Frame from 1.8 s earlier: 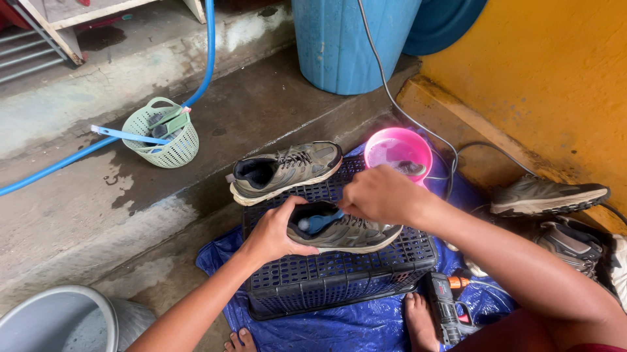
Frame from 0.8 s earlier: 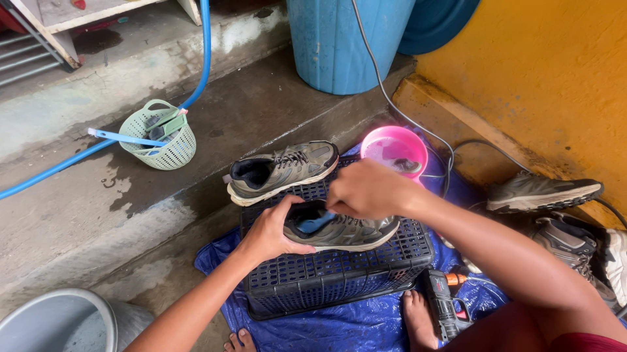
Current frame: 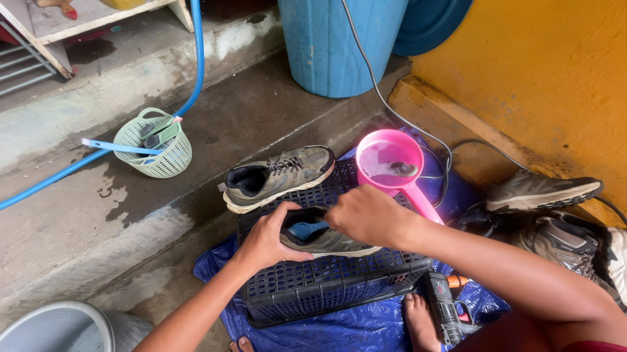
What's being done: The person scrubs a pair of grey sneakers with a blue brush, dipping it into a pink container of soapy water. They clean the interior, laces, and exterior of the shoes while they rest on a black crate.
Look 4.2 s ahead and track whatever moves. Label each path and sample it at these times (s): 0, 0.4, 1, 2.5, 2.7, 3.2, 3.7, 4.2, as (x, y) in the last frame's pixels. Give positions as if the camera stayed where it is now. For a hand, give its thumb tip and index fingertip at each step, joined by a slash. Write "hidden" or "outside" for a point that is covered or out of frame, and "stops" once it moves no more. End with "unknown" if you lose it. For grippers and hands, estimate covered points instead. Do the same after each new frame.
right hand: (333, 222)/(349, 224) (334, 212)/(343, 211) (331, 215)/(344, 220) (331, 220)/(339, 229) (333, 227)/(338, 232) (333, 212)/(342, 217) (328, 225)/(325, 230) (337, 211)/(339, 216)

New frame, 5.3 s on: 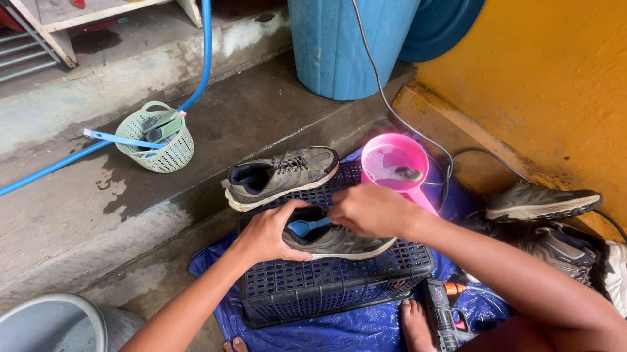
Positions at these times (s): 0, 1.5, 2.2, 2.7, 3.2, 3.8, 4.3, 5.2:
left hand: (308, 261)/(309, 206) (270, 192)/(248, 160) (320, 252)/(318, 202) (319, 252)/(317, 202) (315, 254)/(317, 200) (314, 255)/(315, 202) (311, 259)/(312, 199) (307, 261)/(306, 207)
right hand: (333, 218)/(336, 226) (337, 221)/(345, 222) (342, 215)/(348, 221) (326, 218)/(332, 220) (338, 213)/(346, 220) (336, 211)/(349, 213) (327, 225)/(338, 227) (342, 226)/(338, 227)

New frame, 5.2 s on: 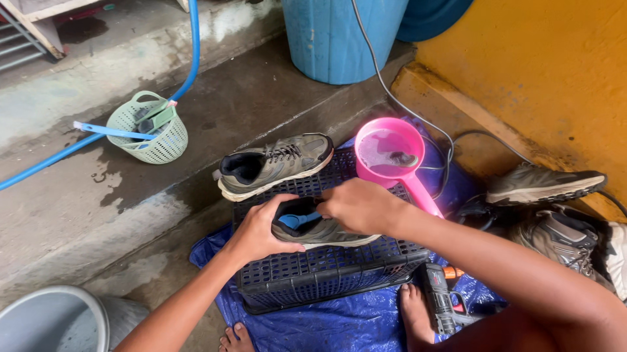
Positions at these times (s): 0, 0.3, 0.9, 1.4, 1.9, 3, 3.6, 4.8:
grey sneaker: (324, 229) (319, 225) (319, 217) (328, 244) (330, 218) (307, 210) stops
blue scrubbing brush: (310, 217) (312, 223) (341, 222) (366, 227) (359, 207) (351, 220) (349, 226) (341, 229)
left hand: (301, 250)/(299, 196) (303, 242)/(296, 203) (333, 270)/(323, 248) (325, 291)/(353, 210) (353, 250)/(329, 203) (306, 240)/(321, 184) (301, 244)/(323, 180) (297, 243)/(321, 179)
right hand: (335, 214)/(332, 215) (340, 214)/(334, 222) (355, 225)/(369, 228) (373, 226)/(371, 226) (378, 209)/(390, 215) (361, 228)/(357, 221) (358, 226)/(357, 235) (338, 230)/(337, 229)

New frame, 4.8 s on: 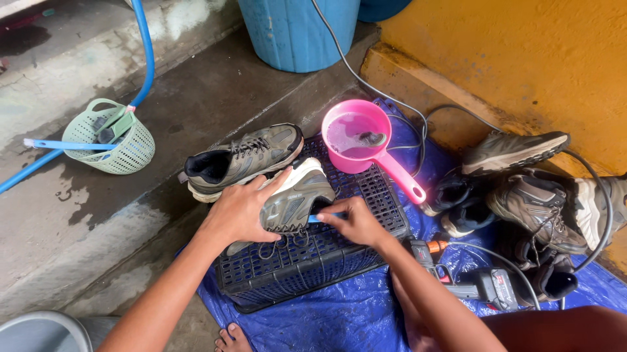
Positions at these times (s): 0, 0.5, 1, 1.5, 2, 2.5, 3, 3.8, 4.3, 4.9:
blue scrubbing brush: (317, 218) (321, 207) (317, 220) (332, 204) (322, 216) (319, 220) (318, 215) (320, 218) (331, 205) (317, 224)
left hand: (274, 238)/(291, 170) (276, 240)/(289, 170) (276, 241)/(290, 168) (288, 241)/(299, 171) stops
right hand: (314, 219)/(313, 218) (326, 203)/(326, 204) (306, 226)/(304, 223) (323, 213)/(321, 206) (322, 214)/(324, 216) (310, 227)/(315, 224) (330, 226)/(317, 224) (327, 222)/(322, 226) (350, 197)/(355, 201) (319, 224)/(328, 227)

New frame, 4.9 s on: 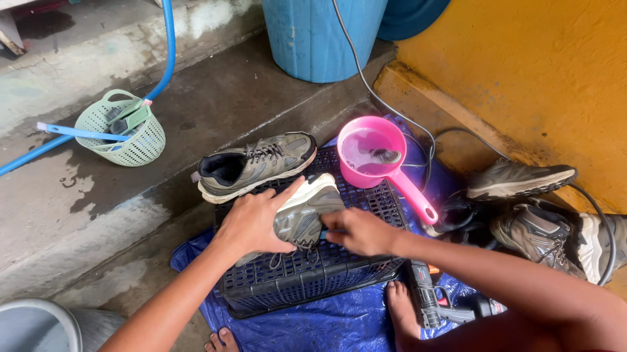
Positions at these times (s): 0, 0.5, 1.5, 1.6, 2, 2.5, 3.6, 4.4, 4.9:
grey sneaker: (292, 218) (291, 219) (292, 219) (292, 219) (292, 219) (296, 218) (288, 226) (290, 227) (290, 243)
blue scrubbing brush: (324, 235) (333, 226) (328, 228) (329, 230) (332, 228) (336, 233) (334, 221) (336, 210) (340, 212)
left hand: (290, 250)/(302, 177) (291, 251)/(302, 177) (291, 249)/(302, 177) (291, 250)/(302, 178) (290, 250)/(302, 178) (294, 253)/(304, 178) (298, 238)/(277, 177) (303, 245)/(305, 172) (301, 258)/(306, 186)
right hand: (326, 235)/(335, 239) (340, 224)/(351, 227) (333, 230)/(336, 235) (336, 227)/(338, 235) (347, 223)/(351, 236) (344, 229)/(359, 245) (347, 229)/(347, 228) (352, 230)/(345, 219) (356, 220)/(355, 221)

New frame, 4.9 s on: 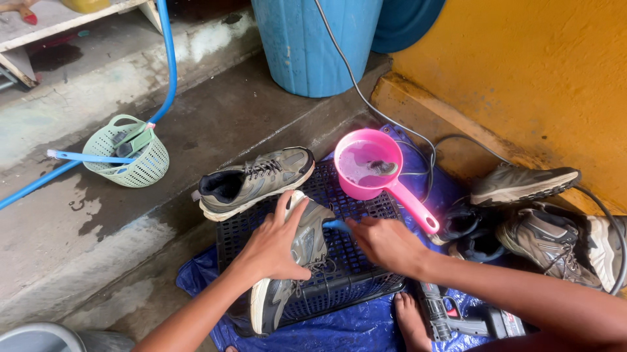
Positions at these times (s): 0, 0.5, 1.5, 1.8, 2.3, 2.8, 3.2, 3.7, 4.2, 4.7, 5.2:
blue scrubbing brush: (340, 226) (334, 233) (336, 240) (336, 239) (337, 221) (332, 237) (334, 236) (338, 219) (331, 229) (335, 246) (335, 222)
right hand: (355, 234)/(355, 234) (345, 243)/(346, 245) (347, 247)/(346, 247) (346, 244)/(339, 240) (356, 229)/(346, 220) (348, 250)/(343, 244) (345, 246)/(339, 239) (352, 226)/(344, 219) (357, 243)/(341, 230) (344, 250)/(342, 249) (350, 227)/(344, 223)

